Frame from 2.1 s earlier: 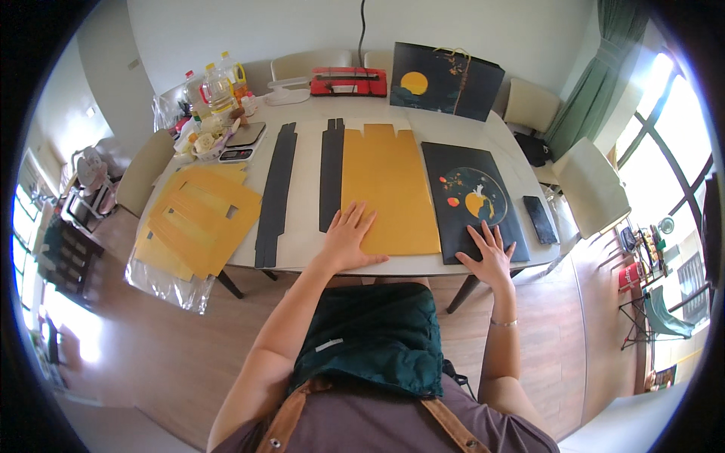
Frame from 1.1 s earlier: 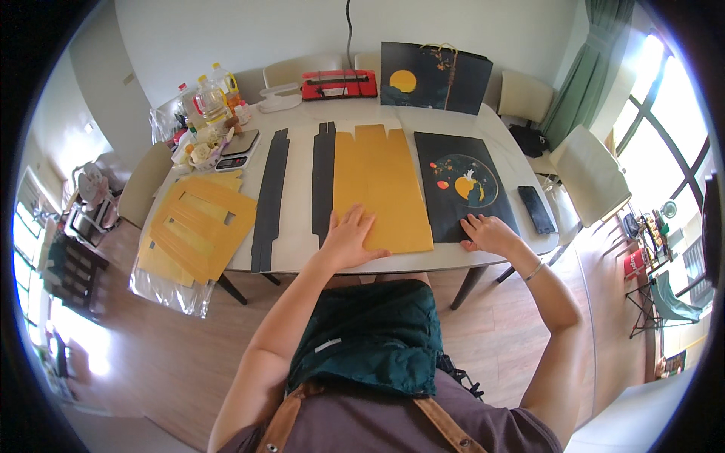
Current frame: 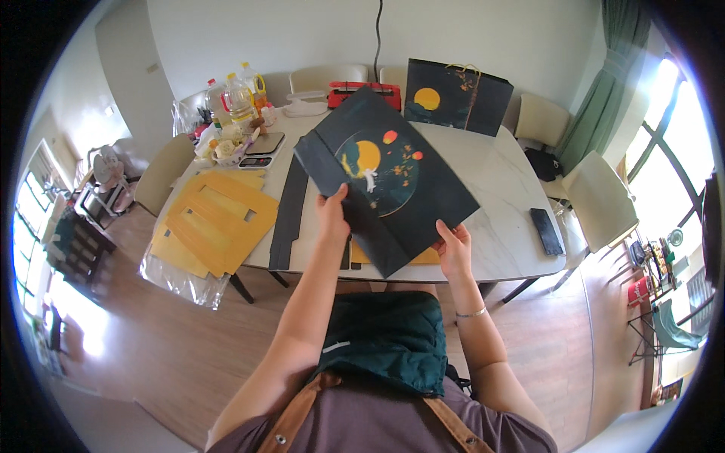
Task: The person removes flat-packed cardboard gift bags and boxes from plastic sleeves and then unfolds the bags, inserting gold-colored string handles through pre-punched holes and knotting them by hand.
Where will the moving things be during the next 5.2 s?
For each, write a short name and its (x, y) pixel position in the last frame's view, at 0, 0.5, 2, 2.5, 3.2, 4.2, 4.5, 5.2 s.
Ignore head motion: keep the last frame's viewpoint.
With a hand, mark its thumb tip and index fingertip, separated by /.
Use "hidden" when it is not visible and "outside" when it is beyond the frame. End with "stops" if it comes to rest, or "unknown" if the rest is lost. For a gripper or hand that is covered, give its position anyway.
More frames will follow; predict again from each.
black gift bag with moon and rabbit print: (383, 179) (365, 173) (373, 167) (370, 201) (376, 204) (360, 180) (362, 181) (380, 148)
left hand: (342, 184)/(334, 182) (339, 174)/(311, 174) (329, 93)/(289, 103) (312, 133)/(298, 123) (326, 182)/(315, 156) (315, 157)/(293, 145) (320, 161)/(298, 146) (333, 161)/(331, 156)
right hand: (444, 216)/(444, 208) (436, 196)/(435, 171) (408, 94)/(421, 87) (402, 124)/(398, 128) (404, 125)/(401, 126) (417, 153)/(407, 136) (421, 153)/(413, 134) (418, 123)/(414, 131)

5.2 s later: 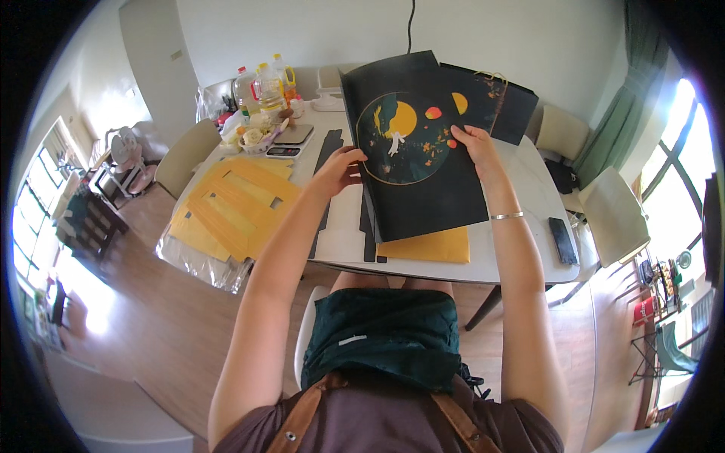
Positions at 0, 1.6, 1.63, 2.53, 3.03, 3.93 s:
black gift bag with moon and rabbit print: (413, 147) (423, 157) (424, 157) (425, 161) (383, 180) (319, 181)
left hand: (367, 156)/(364, 151) (381, 152)/(371, 136) (380, 152)/(370, 135) (353, 149)/(359, 140) (321, 178)/(334, 158) (291, 176)/(304, 156)
right hand: (452, 127)/(447, 134) (471, 119)/(463, 112) (466, 121)/(461, 112) (467, 128)/(458, 115) (414, 175)/(423, 133) (372, 271)/(377, 240)

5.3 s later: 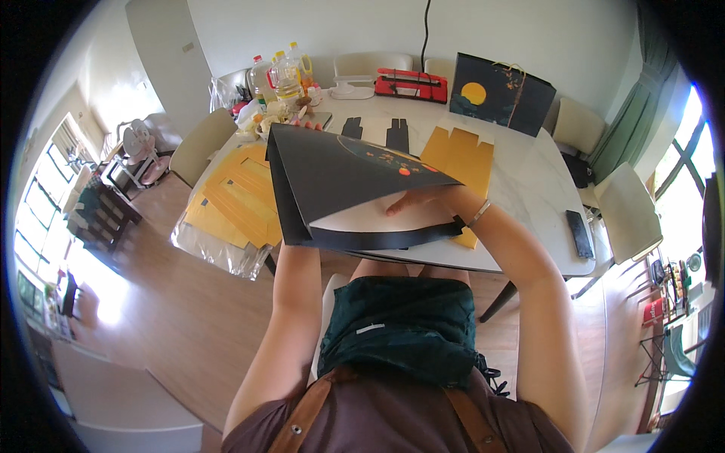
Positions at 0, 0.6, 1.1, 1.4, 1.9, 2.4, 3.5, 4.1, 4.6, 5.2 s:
black gift bag with moon and rabbit print: (357, 183) (391, 118) (430, 148) (435, 144) (385, 144) (391, 140) (429, 142) (438, 130) (411, 66) (398, 87)
left hand: (289, 131)/(305, 114) (339, 94)/(351, 89) (356, 118)/(368, 142) (370, 115)/(375, 122) (317, 20)/(354, 26) (322, 16)/(343, 31) (338, 94)/(343, 81) (345, 80)/(342, 81) (335, 36)/(329, 40) (354, 63)/(342, 52)
right hand: (391, 215)/(386, 178) (365, 135)/(366, 149) (403, 166)/(397, 176) (424, 126)/(413, 129) (335, 59)/(330, 44) (339, 32)/(338, 49) (442, 164)/(454, 144) (513, 151)/(515, 149) (471, 56)/(472, 51) (440, 71)/(434, 57)

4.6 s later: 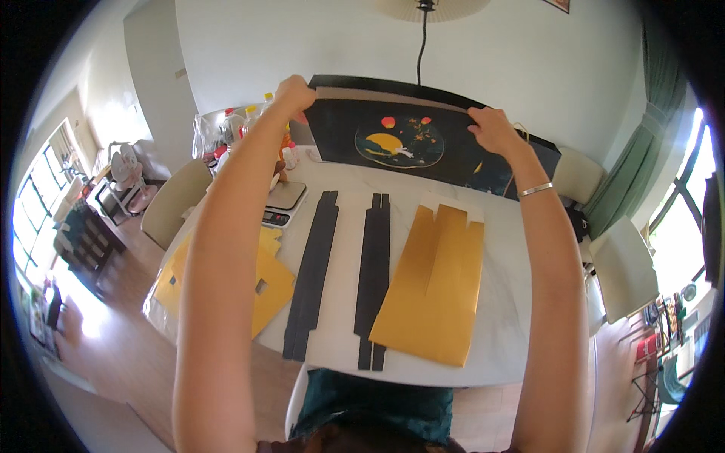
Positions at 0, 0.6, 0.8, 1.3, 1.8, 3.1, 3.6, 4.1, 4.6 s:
black gift bag with moon and rabbit print: (399, 134) (384, 149) stops
large gold cardboard box blank: (433, 283) (433, 283) (433, 283) (436, 287) (455, 305) (472, 309) (480, 313) (473, 326) (467, 329)
left hand: (310, 96)/(303, 100) (336, 122)/(324, 107) (337, 121)/(326, 105) (420, 313)/(413, 274) (446, 344)/(433, 304) (457, 349)/(449, 318) (455, 406)/(456, 397) (470, 371)/(471, 342) (455, 395)/(467, 387)
right hand: (472, 125)/(473, 118) (432, 134)/(427, 117) (437, 127)/(433, 108) (452, 299)/(472, 269) (498, 311)/(507, 300) (468, 317)/(479, 298) (512, 380)/(514, 355) (479, 410)/(491, 377) (487, 383)/(502, 347)

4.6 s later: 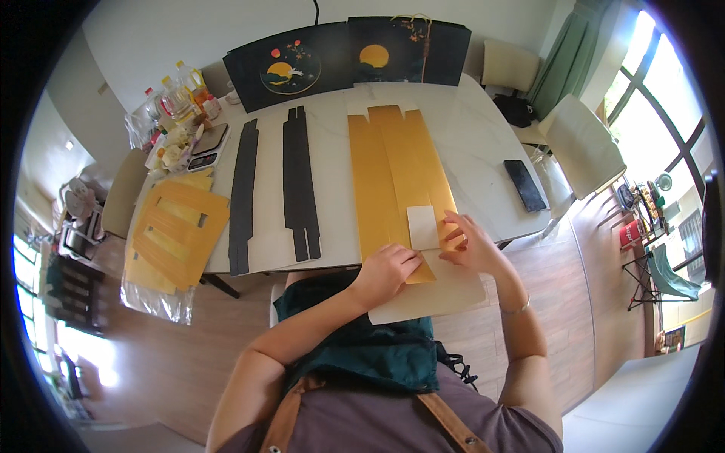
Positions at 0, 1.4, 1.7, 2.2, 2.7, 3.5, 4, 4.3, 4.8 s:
large gold cardboard box blank: (403, 202) (391, 213) (389, 207) (385, 205) (383, 204) (380, 212) stops
stack of small flat black boxes: hidden (392, 182) (392, 182) (394, 175) (397, 180) (397, 175) (398, 167) (386, 173) (389, 170)
left hand: (410, 273)/(419, 261) (299, 260)/(294, 233) (314, 244)/(301, 232) (393, 188)/(370, 151) (390, 195)/(380, 162) (393, 231)/(395, 163) (396, 199)/(383, 158) (373, 178)/(358, 165) (358, 165)/(356, 166)
right hand: (443, 256)/(448, 213) (499, 236)/(513, 215) (507, 227)/(505, 195) (484, 211)/(500, 187) (446, 180)/(457, 159) (426, 166)/(419, 157) (417, 160)/(422, 156) (413, 168)/(418, 169) (404, 152)/(403, 156)

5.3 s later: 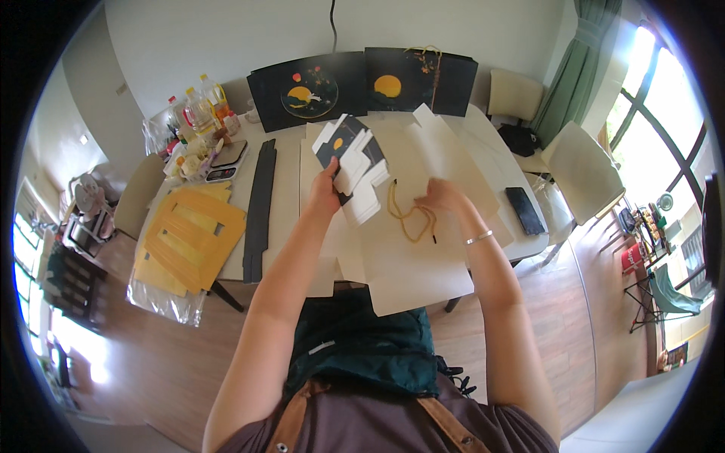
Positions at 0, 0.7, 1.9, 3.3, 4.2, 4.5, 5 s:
black gift bag with moon and rabbit print: (309, 91) (309, 91) (309, 91) (310, 93) (318, 127) (326, 151) (318, 160)
stack of small flat black boxes: (351, 166) (374, 193) (440, 203) stops
gold string handles: (411, 215) (431, 187) (290, 131) (329, 150) (357, 172) (353, 137) (333, 63)
left hand: (334, 157)/(344, 160) (362, 178)/(360, 178) (338, 146)/(331, 131) (328, 67)/(321, 56) (329, 82)/(326, 82) (339, 111)/(335, 108) (310, 118)/(328, 106)
right hand: (415, 203)/(431, 195) (449, 164)/(451, 163) (369, 125)/(364, 128) (364, 146)/(362, 148) (395, 175)/(393, 182) (409, 139)/(402, 145) (386, 82)/(382, 92)

